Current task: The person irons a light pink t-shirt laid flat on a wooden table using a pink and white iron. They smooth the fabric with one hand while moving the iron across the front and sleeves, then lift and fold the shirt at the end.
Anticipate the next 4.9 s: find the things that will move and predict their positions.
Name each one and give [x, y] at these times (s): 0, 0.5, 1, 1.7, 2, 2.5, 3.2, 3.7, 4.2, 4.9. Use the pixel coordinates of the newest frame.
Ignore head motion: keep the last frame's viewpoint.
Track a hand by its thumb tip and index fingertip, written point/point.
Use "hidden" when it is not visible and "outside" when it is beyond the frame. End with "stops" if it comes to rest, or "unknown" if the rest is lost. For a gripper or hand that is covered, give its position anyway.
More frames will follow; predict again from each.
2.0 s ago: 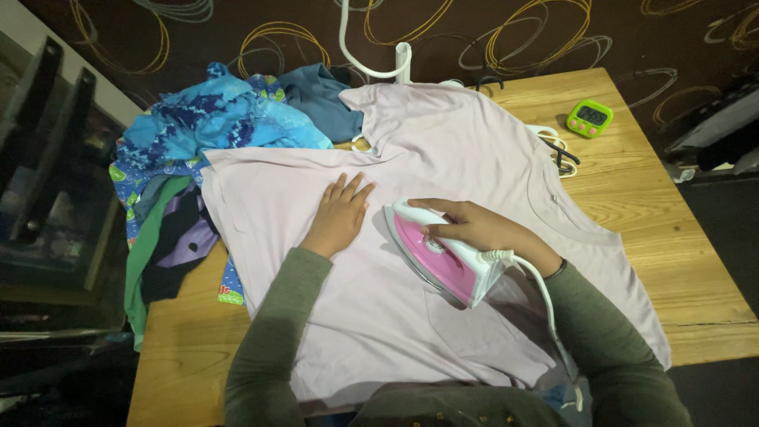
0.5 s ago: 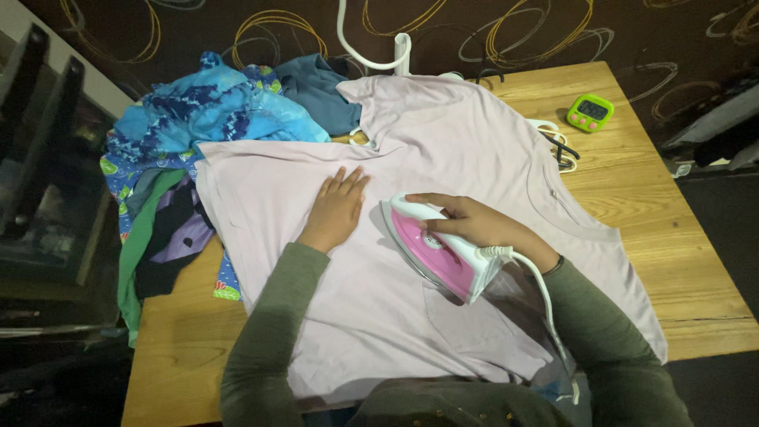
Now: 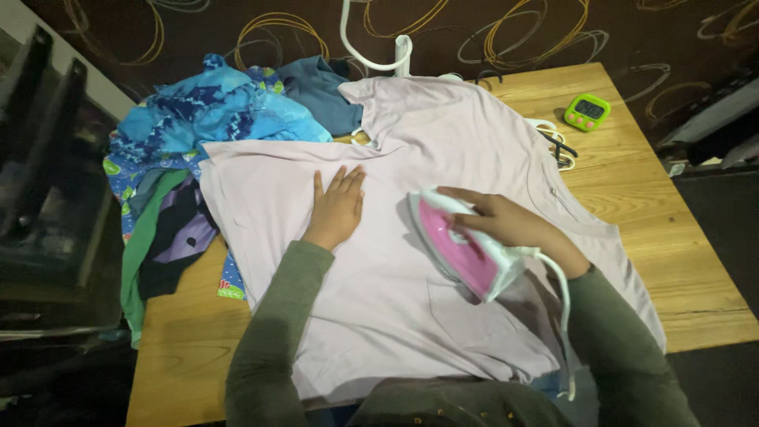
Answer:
pink and white iron: [467, 244] [558, 259] [554, 258] [446, 294] [447, 288] [500, 243] [538, 234] [514, 241] [502, 265] [583, 274]
left hand: [361, 196]/[363, 174] [361, 196]/[362, 175] [361, 197]/[363, 176] [360, 197]/[362, 175] [361, 196]/[362, 174] [361, 197]/[362, 175] [361, 196]/[363, 175] [360, 197]/[362, 176] [360, 195]/[361, 174] [349, 192]/[345, 169]
right hand: [455, 226]/[441, 193] [556, 236]/[549, 205] [557, 234]/[546, 202] [431, 281]/[411, 245] [437, 275]/[418, 240] [502, 222]/[496, 188] [543, 210]/[533, 181] [515, 218]/[501, 185] [496, 247]/[478, 213] [584, 249]/[575, 219]

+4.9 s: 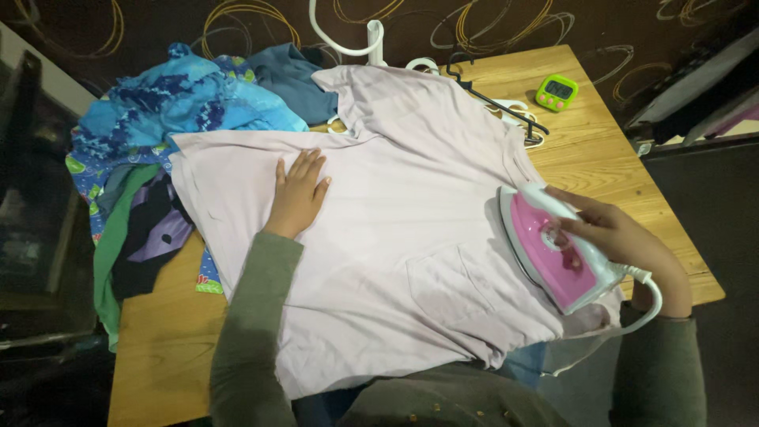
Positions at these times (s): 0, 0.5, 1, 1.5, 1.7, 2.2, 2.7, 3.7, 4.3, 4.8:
pink and white iron: [557, 247] [398, 298] [405, 296] [461, 286] [462, 287] [460, 285] [461, 284] [488, 289] [524, 256] [524, 257]
left hand: [328, 181]/[323, 158] [306, 207]/[295, 183] [302, 210]/[288, 185] [303, 208]/[289, 185] [304, 208]/[290, 185] [304, 209]/[290, 185] [306, 208]/[289, 183] [365, 260]/[343, 229] stops
right hand: [557, 222]/[547, 194] [391, 302]/[354, 266] [393, 294]/[361, 260] [449, 277]/[428, 241] [449, 278]/[428, 243] [448, 277]/[428, 244] [450, 275]/[425, 244] [478, 282]/[459, 251] [523, 232]/[512, 203] [524, 229]/[512, 202]

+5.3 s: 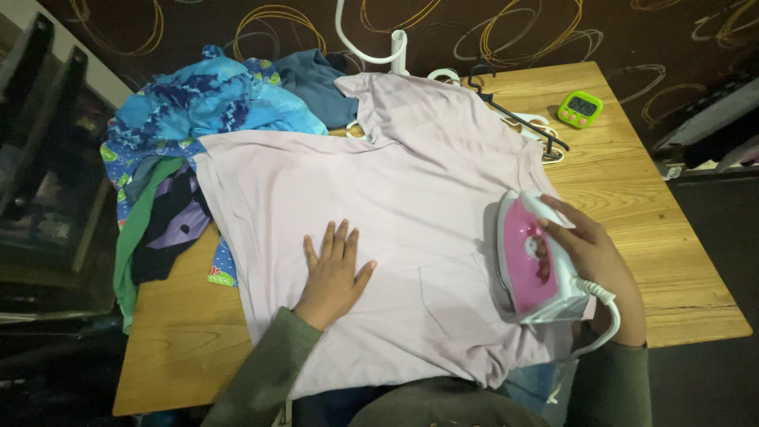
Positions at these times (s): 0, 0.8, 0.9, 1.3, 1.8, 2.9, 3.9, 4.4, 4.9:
pink and white iron: [537, 257] [592, 259] [599, 260] [547, 261] [421, 347] [582, 282] [639, 221] [676, 208] [682, 195]
left hand: [372, 265]/[353, 232] [371, 265]/[353, 231] [372, 265]/[354, 232] [364, 259]/[351, 231] [350, 249]/[342, 227] [354, 253]/[343, 227] stops
right hand: [544, 225]/[541, 203] [604, 230]/[606, 204] [612, 230]/[615, 204] [560, 255]/[556, 212] [412, 344]/[377, 305] [596, 259]/[609, 226] [644, 256]/[713, 207] [687, 244]/[733, 216] [679, 228]/[726, 216]

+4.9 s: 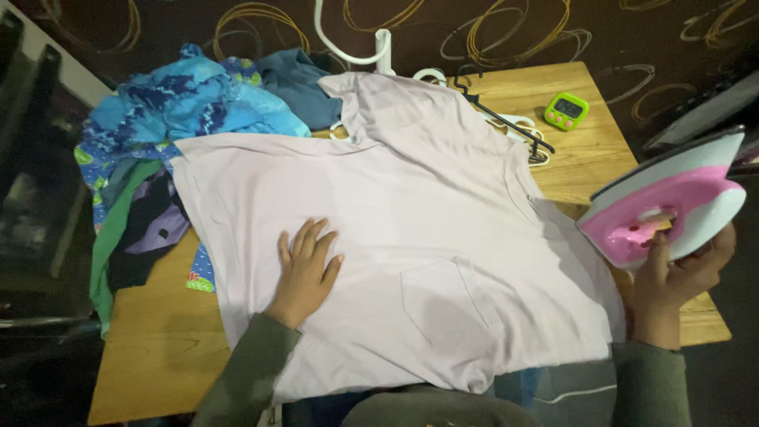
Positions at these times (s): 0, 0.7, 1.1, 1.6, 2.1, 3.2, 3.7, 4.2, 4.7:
pink and white iron: [664, 202] [665, 213] [663, 211] [666, 219] stops
left hand: [341, 258]/[335, 233] [366, 279]/[362, 250] [352, 317]/[342, 283] [287, 316]/[260, 287] [309, 299]/[276, 263] [356, 271]/[340, 222] [335, 217]/[314, 187] stops
right hand: [662, 234]/[708, 223] [648, 242]/[682, 230] [643, 237]/[660, 234] [648, 241]/[681, 229] [647, 240]/[675, 230] [503, 239]/[514, 203] [464, 227]/[485, 184] [492, 211]/[515, 177] [487, 203]/[507, 162]

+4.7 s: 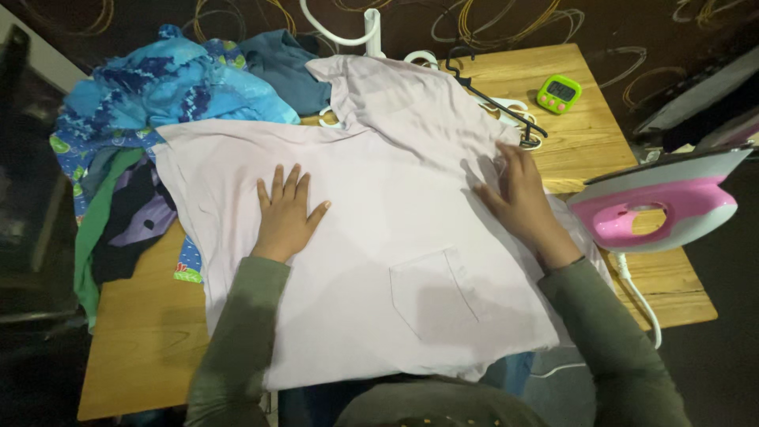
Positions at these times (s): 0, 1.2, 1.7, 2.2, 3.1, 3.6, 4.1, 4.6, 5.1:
black plastic hanger: [482, 97] [484, 76] [488, 67] [480, 68] [497, 60] [507, 42] [512, 30] [505, 46] [495, 61]
right hand: [480, 188]/[500, 147] [502, 87]/[508, 79] [501, 85]/[508, 78] [489, 79]/[493, 78] [511, 60]/[522, 46] [538, 47]/[544, 31] [545, 45]/[546, 20] [530, 66]/[539, 37] [526, 75]/[529, 46]

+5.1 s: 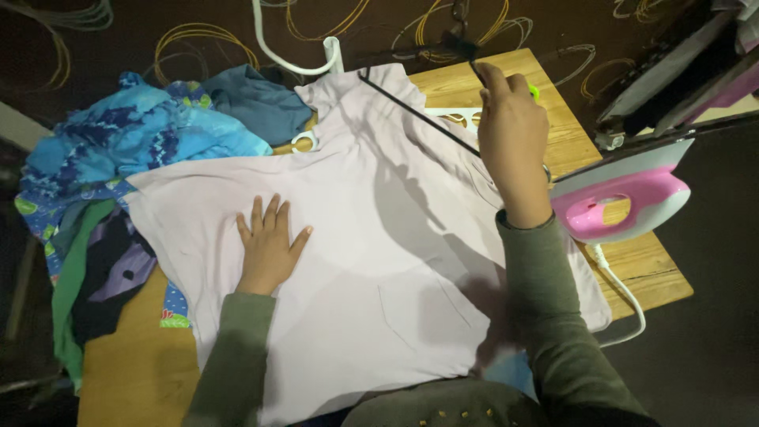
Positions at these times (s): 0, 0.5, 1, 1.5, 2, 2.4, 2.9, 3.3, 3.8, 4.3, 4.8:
black plastic hanger: [448, 85] [483, 84] [417, 149] [445, 143] [480, 119] [467, 139] [470, 133] stops
left hand: [309, 230]/[285, 204] [309, 230]/[284, 203] [284, 226]/[254, 199] [239, 236]/[205, 208] [255, 223]/[224, 193] [255, 204]/[231, 174] [178, 171]/[181, 170] [170, 167]/[169, 161] [168, 187]/[162, 164] [166, 182]/[143, 170] [173, 181]/[152, 159]
right hand: [483, 89]/[481, 63] [531, 107]/[521, 64] [457, 156]/[454, 131] [478, 152]/[481, 134] [498, 143]/[499, 126] [479, 155]/[490, 133] [396, 158]/[396, 130] [417, 140]/[425, 112] [435, 131]/[434, 112] [436, 132]/[433, 111] [417, 124]/[414, 96]

